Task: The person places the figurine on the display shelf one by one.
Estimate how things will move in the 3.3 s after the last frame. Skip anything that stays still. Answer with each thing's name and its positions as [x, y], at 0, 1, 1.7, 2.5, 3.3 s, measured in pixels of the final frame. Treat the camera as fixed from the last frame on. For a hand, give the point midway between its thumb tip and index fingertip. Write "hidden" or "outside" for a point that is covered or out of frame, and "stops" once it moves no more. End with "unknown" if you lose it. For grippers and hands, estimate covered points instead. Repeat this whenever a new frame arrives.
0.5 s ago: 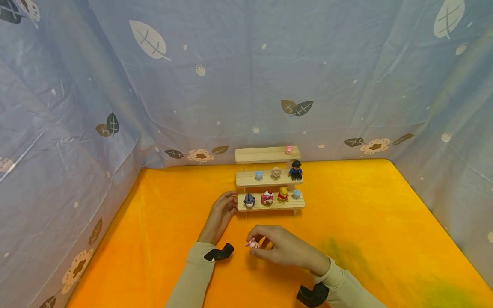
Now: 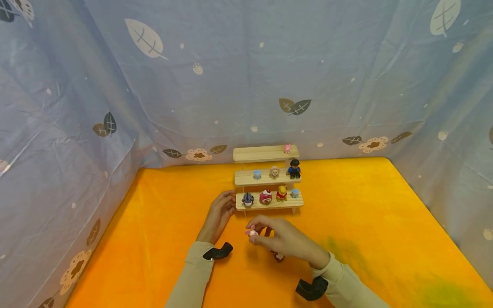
pink piglet figurine: [252, 234] [264, 196] [271, 169] [279, 144] [277, 121]
right hand: [249, 237] [263, 190] [272, 159] [278, 133] [277, 111]

